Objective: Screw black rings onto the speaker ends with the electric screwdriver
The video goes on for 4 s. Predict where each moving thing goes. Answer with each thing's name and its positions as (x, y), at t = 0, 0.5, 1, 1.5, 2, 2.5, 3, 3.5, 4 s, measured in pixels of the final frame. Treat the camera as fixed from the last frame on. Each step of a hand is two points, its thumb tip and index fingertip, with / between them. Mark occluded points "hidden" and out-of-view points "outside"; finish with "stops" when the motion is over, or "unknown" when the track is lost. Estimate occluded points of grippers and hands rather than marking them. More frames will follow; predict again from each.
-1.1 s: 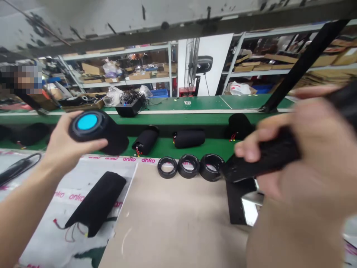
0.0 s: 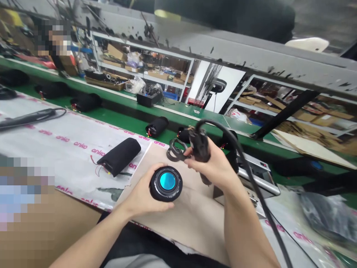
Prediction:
black electric screwdriver: (201, 153) (221, 204) (218, 207) (231, 192) (232, 193) (233, 193) (215, 203) (212, 203) (213, 199)
black speaker with blue end: (166, 184) (183, 193) (183, 195) (181, 196) (185, 197) stops
black plastic ring: (178, 148) (189, 193) (189, 193) (203, 185) (189, 196) (199, 187) (190, 195) stops
left hand: (172, 205)/(166, 166) (191, 222)/(180, 166) (191, 223)/(182, 168) (191, 226)/(180, 165) (193, 226)/(187, 175) (193, 227)/(182, 165) (194, 229)/(185, 173) (193, 229)/(187, 176) (195, 240)/(186, 173)
right hand: (184, 160)/(187, 149) (201, 209)/(203, 191) (193, 223)/(200, 181) (196, 203)/(204, 172) unknown

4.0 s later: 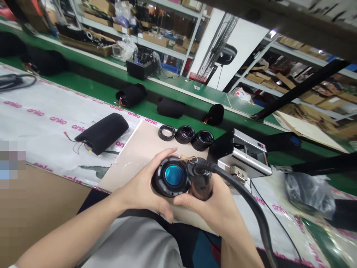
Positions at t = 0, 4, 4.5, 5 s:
black speaker with blue end: (172, 177) (210, 182) (204, 192) (213, 186)
black plastic ring: (173, 176) (210, 181) (204, 192) (214, 184)
left hand: (177, 217)/(176, 152) (222, 211)/(213, 166) (216, 200)/(215, 171) (221, 211)/(213, 167)

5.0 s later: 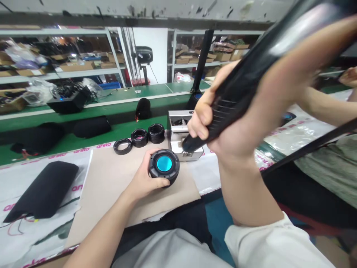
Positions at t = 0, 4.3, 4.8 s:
black speaker with blue end: (164, 167) (174, 170) (174, 171)
black plastic ring: (164, 165) (175, 170) (175, 170)
left hand: (171, 182)/(162, 152) (156, 158)/(160, 143) (158, 159)/(161, 148)

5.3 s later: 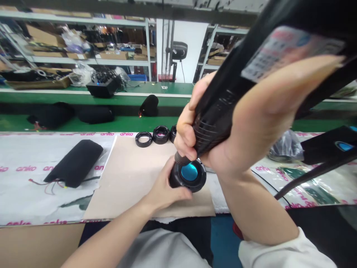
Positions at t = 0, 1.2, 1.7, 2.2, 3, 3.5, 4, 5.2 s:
black electric screwdriver: (237, 89) hidden hidden (212, 98) (154, 140) (151, 162) (161, 166) (161, 170)
black speaker with blue end: (189, 174) (195, 109) stops
black speaker with blue end: (52, 115) (52, 115) (61, 96) (69, 82) (119, 179) (119, 184) (121, 181) (135, 177)
black speaker with loose wires: (95, 114) (121, 113) stops
black plastic ring: (189, 173) (199, 104) stops
black plastic ring: (144, 138) (144, 138) (144, 138) (144, 138) (137, 131) (139, 171) (148, 168) (143, 175)
left hand: (195, 192)/(189, 157) (127, 107)/(119, 103) unknown

